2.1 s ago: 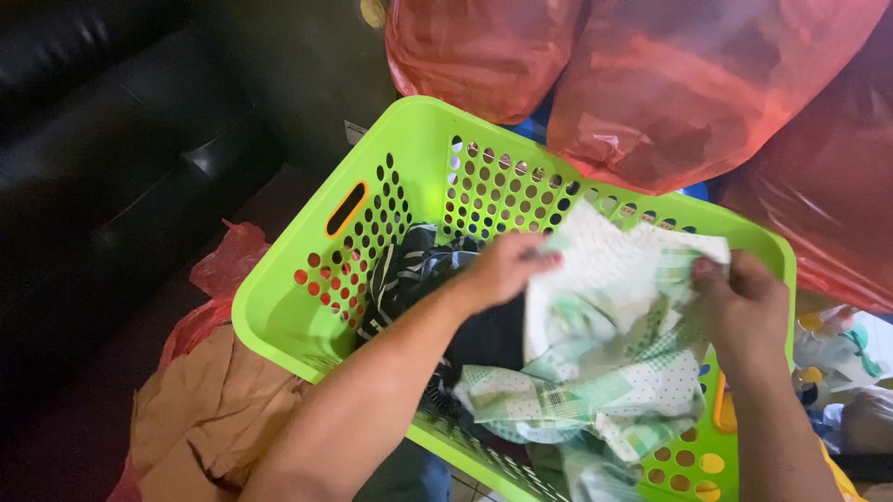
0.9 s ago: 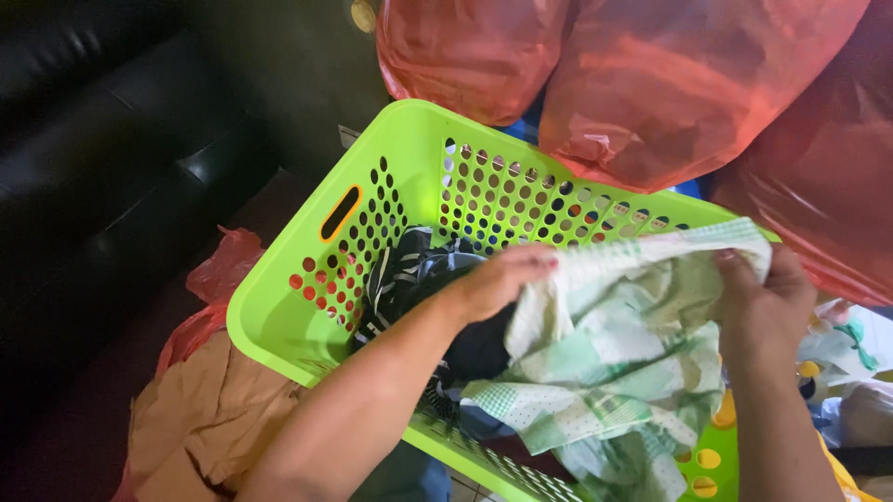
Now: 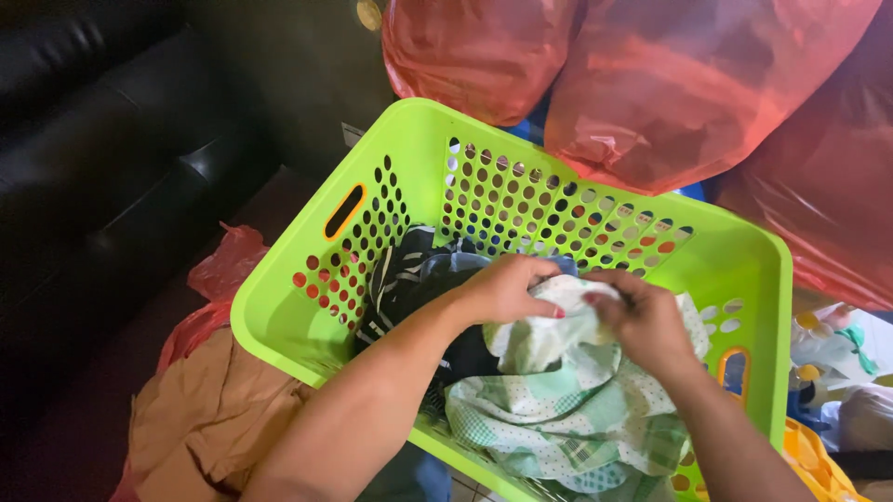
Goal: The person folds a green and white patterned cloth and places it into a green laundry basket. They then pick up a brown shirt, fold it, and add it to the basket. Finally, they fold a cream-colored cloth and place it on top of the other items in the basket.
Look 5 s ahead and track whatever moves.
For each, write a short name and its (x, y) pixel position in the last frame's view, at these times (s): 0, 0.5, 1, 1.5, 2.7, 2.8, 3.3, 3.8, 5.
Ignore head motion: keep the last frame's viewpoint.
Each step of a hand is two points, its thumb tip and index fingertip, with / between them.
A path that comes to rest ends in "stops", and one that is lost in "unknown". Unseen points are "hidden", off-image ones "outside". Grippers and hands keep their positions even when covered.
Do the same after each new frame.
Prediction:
green and white patterned cloth: (579, 390) (591, 367) (565, 394) (573, 379) (554, 313) (542, 317) (582, 304) (570, 359) (576, 338)
left hand: (559, 317)/(565, 288) (546, 268)/(552, 259) (568, 294)/(567, 276) (585, 311)/(587, 292) (492, 213)/(510, 222) (502, 215)/(522, 226) (495, 210)/(509, 205) (575, 299)/(553, 297) (542, 265)/(553, 257)
right hand: (597, 309)/(586, 282) (656, 272)/(652, 263) (557, 361)/(564, 270) (612, 282)/(631, 236) (644, 279)/(634, 254) (570, 323)/(564, 281) (657, 292)/(654, 273) (578, 328)/(581, 281) (630, 307)/(625, 290)

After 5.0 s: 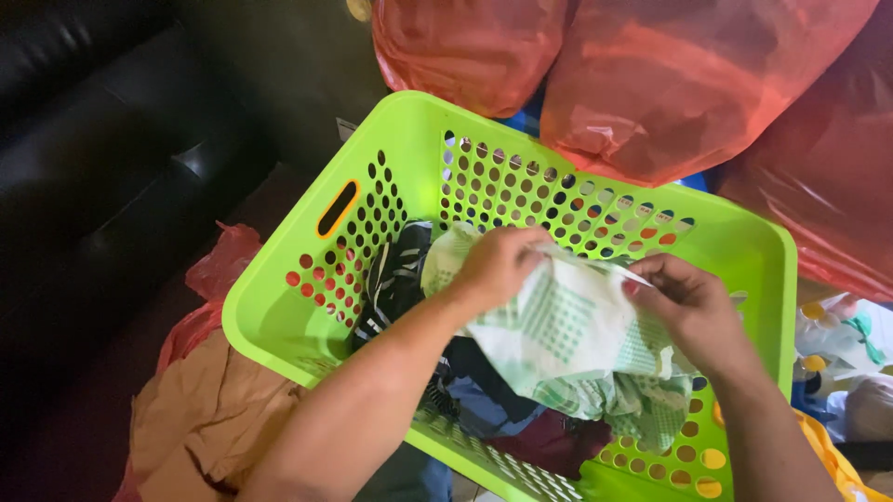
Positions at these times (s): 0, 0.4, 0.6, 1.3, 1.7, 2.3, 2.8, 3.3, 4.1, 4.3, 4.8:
green and white patterned cloth: (575, 328) (576, 332) (566, 344) (563, 317) (561, 331) (546, 301) (579, 321) (559, 294) (578, 330) (578, 324) (570, 328)
left hand: (540, 254)/(551, 246) (546, 240)/(542, 207) (600, 321)/(589, 269) (544, 225)/(508, 184) (554, 261)/(560, 258) (465, 178)/(474, 180) (571, 277)/(581, 275) (497, 221)/(511, 212) (585, 298)/(596, 249) (560, 261)/(570, 267) (559, 272)/(570, 198)
right hand: (630, 295)/(625, 278) (638, 287)/(631, 285) (601, 297)/(594, 295) (621, 285)/(622, 284) (577, 325)/(588, 285) (575, 331)/(586, 328) (598, 317)/(604, 310) (583, 318)/(578, 290) (619, 295)/(627, 295) (600, 328)/(607, 314) (629, 297)/(623, 317)

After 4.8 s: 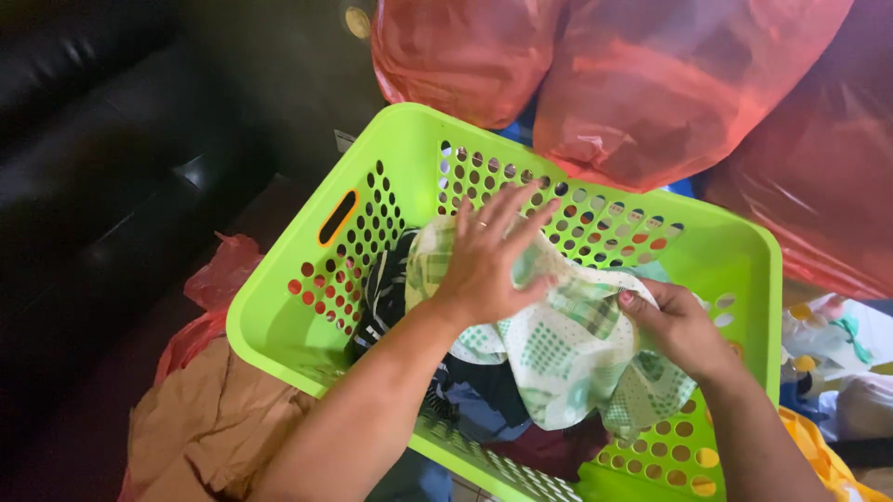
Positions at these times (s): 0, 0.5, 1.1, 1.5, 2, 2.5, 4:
green and white patterned cloth: (565, 328) (563, 310) (588, 333) (547, 298) (594, 282) (605, 293) (566, 297)
left hand: (554, 273)/(562, 199) (521, 231)/(531, 222) (593, 368)/(597, 270) (523, 218)/(525, 243) (552, 269)/(535, 207) (533, 264)/(541, 244) (516, 223)/(525, 235)
right hand: (623, 296)/(618, 317) (631, 314)/(623, 300) (648, 261)/(646, 268) (549, 352)/(591, 238) (701, 257)/(689, 252) (693, 263)/(704, 246) (568, 327)/(611, 236)

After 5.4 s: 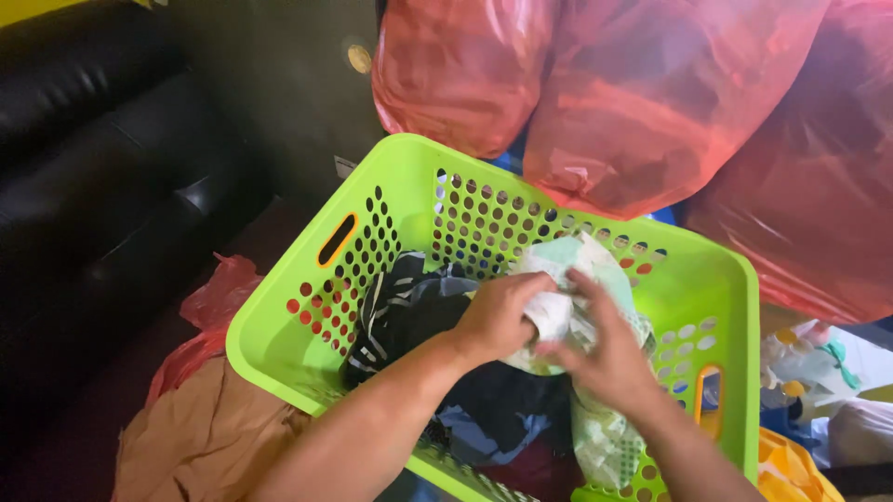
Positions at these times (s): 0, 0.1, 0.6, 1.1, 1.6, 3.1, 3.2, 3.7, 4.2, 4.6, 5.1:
green and white patterned cloth: (575, 321) (582, 319) (608, 337) (598, 335) (594, 342) (565, 347) (564, 339) (558, 318) (584, 295) (578, 331) (596, 341)
left hand: (536, 311)/(559, 290) (541, 319)/(565, 301) (534, 315)/(547, 297) (514, 278)/(524, 259) (546, 328)/(560, 281) (511, 288)/(514, 266) (525, 276)/(529, 250) (516, 263)/(527, 210) (519, 260)/(526, 224) (515, 258)/(514, 236) (517, 273)/(517, 272)
right hand: (535, 350)/(570, 269) (544, 345)/(553, 304) (686, 304)/(661, 283) (642, 329)/(627, 276) (615, 317)/(597, 294) (570, 373)/(571, 367) (553, 379)/(555, 375) (625, 294)/(635, 282) (707, 291)/(725, 269) (606, 290)/(634, 253) (622, 355)/(598, 324)

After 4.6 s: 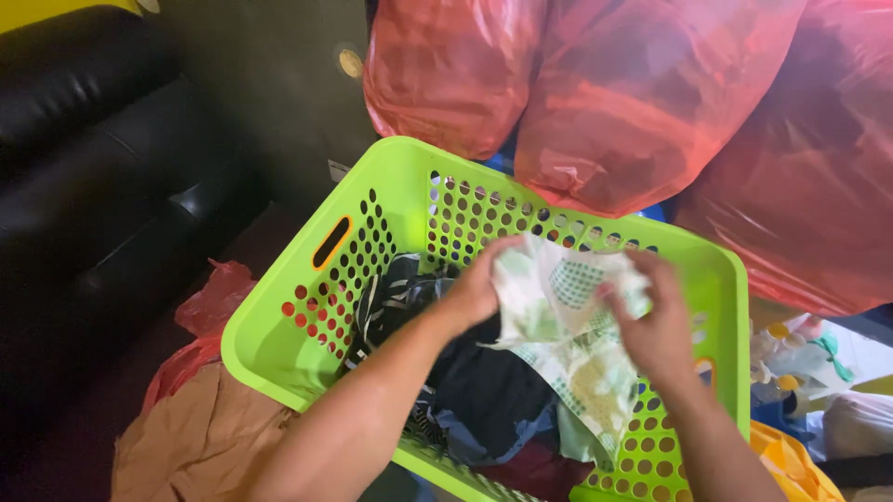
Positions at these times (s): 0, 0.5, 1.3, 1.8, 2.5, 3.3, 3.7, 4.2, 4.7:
green and white patterned cloth: (572, 328) (589, 337) (567, 341) (601, 347) (579, 368) (577, 369) (595, 355) (541, 318) (533, 355)
left hand: (509, 256)/(508, 235) (511, 271)/(512, 270) (524, 306)/(547, 281) (518, 292)/(522, 275) (557, 329)/(562, 303) (562, 331)/(569, 307) (542, 323)/(549, 311) (465, 228)/(474, 226) (502, 299)/(500, 300)
right hand: (599, 286)/(626, 249) (614, 350)/(590, 320) (578, 338)/(584, 259) (654, 293)/(633, 270) (588, 328)/(562, 281) (563, 350)/(572, 264) (641, 324)/(624, 285) (574, 448)/(536, 387) (563, 341)/(576, 305)

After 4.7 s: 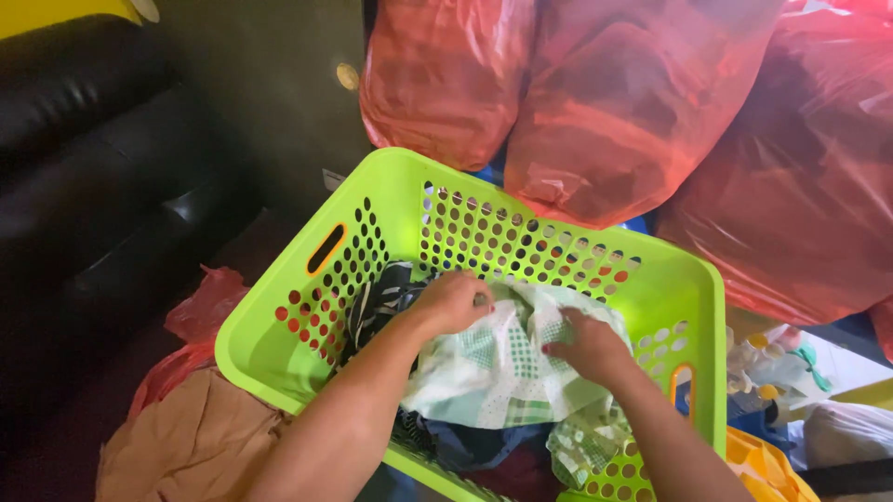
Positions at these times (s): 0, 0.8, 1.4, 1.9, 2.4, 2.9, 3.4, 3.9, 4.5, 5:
green and white patterned cloth: (519, 363) (518, 347) (544, 349) (542, 371) (527, 382) (533, 385) (537, 378) (533, 377) (532, 387) (528, 399)
left hand: (489, 307)/(487, 308) (498, 253)/(497, 264) (503, 242)/(511, 256) (499, 274)/(497, 279) (496, 299)/(521, 260) (502, 318)/(524, 294) (508, 293)/(515, 251) (500, 282)/(501, 270) (523, 290)/(531, 286) (549, 335)/(540, 300)
right hand: (549, 349)/(561, 313) (572, 291)/(591, 278) (650, 282)/(651, 270) (601, 290)/(604, 256) (574, 354)/(551, 348) (568, 308)/(574, 278) (620, 299)/(620, 263) (623, 287)/(624, 280) (579, 289)/(577, 297) (543, 313)/(552, 285)

